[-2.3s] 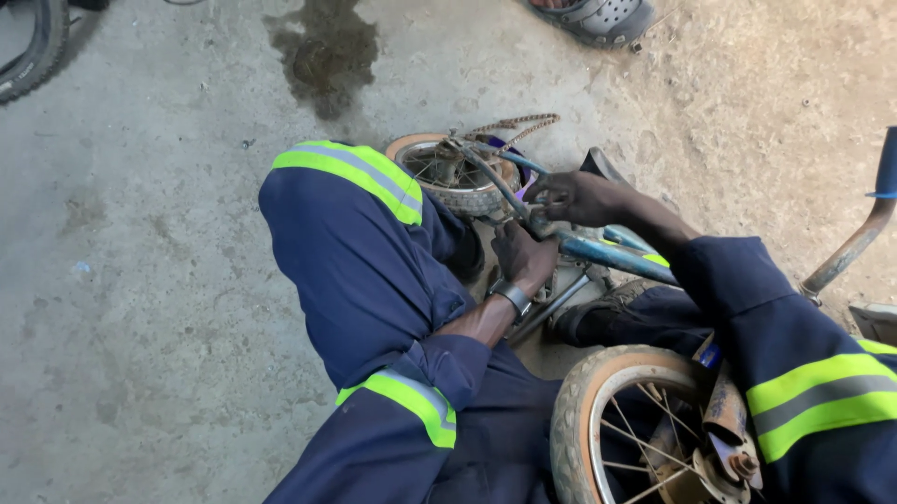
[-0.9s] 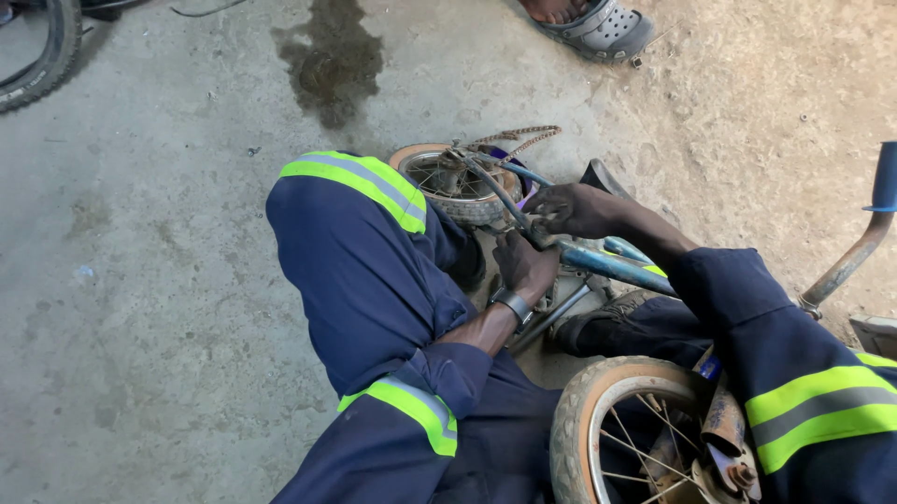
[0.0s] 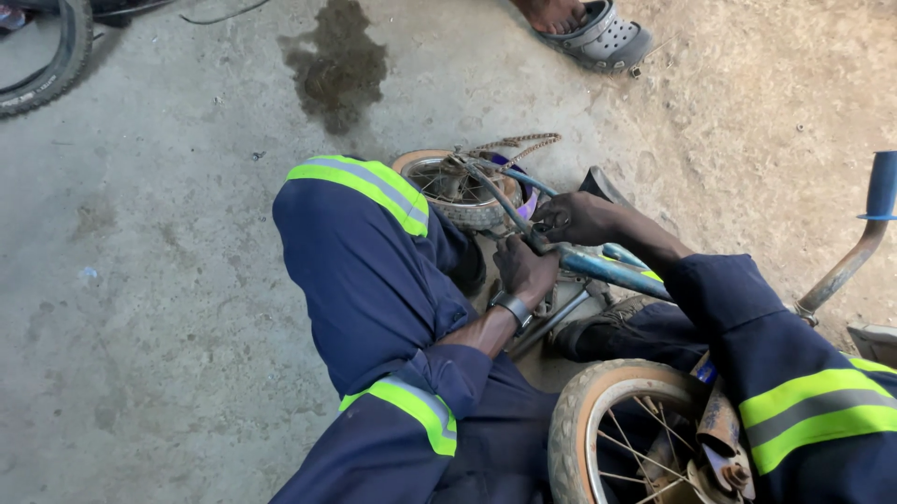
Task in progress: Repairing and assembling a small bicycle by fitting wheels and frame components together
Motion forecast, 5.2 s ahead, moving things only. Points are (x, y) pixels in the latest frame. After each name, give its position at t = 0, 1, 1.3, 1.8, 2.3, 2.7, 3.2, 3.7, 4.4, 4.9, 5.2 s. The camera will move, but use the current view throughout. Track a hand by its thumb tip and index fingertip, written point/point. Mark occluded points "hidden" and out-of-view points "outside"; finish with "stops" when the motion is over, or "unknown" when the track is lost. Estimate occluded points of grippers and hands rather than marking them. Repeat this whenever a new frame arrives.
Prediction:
small blue and pink child's bicycle: (622, 276) (604, 291) (605, 293) (605, 296) (597, 293) (599, 293) (597, 297) (598, 298) (600, 297) (642, 269) (651, 267)
left hand: (549, 244)/(530, 242) (536, 261)/(514, 255) (537, 265)/(511, 257) (536, 263)/(511, 260) (537, 263)/(511, 261) (530, 267)/(513, 262) (527, 267)/(514, 264) (531, 276)/(513, 261) (534, 270)/(523, 269) (560, 246)/(541, 246) (561, 226)/(541, 219)
right hand: (548, 242)/(540, 224) (559, 228)/(537, 226) (528, 257)/(534, 251) (541, 260)/(522, 249) (519, 250)/(544, 255) (522, 254)/(538, 255) (512, 256)/(544, 252) (518, 259)/(535, 259) (518, 261)/(542, 261) (645, 273)/(645, 258) (692, 312)/(688, 311)

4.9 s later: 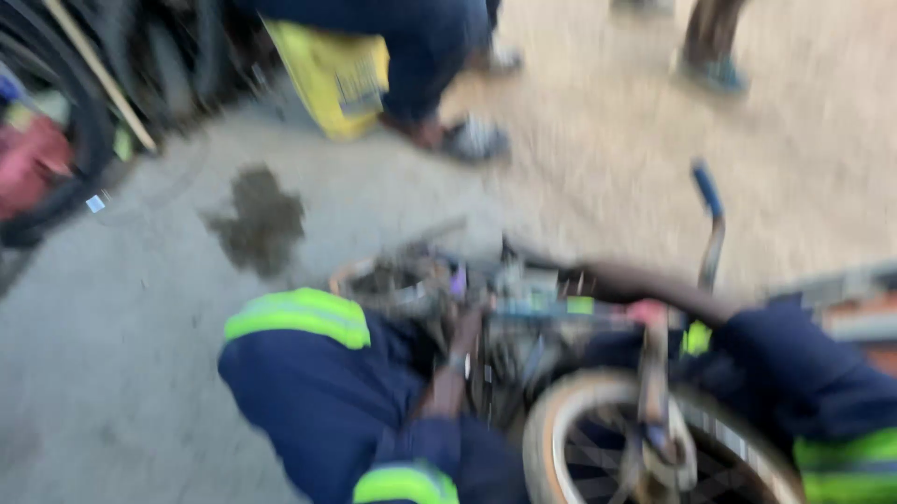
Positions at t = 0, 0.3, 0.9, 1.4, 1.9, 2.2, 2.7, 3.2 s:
small blue and pink child's bicycle: (554, 307) (557, 303) (568, 259) (551, 234) (547, 242) (554, 248) (564, 240) (565, 267)
left hand: (485, 308)/(471, 312) (481, 291)/(464, 290) (483, 267)/(480, 270) (479, 266)/(476, 263) (480, 272)/(463, 269) (490, 276)/(477, 274) (515, 290)/(489, 281) (518, 315)/(505, 292)
right hand: (552, 309)/(551, 297) (591, 328)/(593, 329) (659, 283)/(683, 306) (642, 257)/(644, 262) (651, 294)/(676, 275) (655, 300)/(667, 299) (666, 284)/(679, 265) (664, 327)/(680, 323)

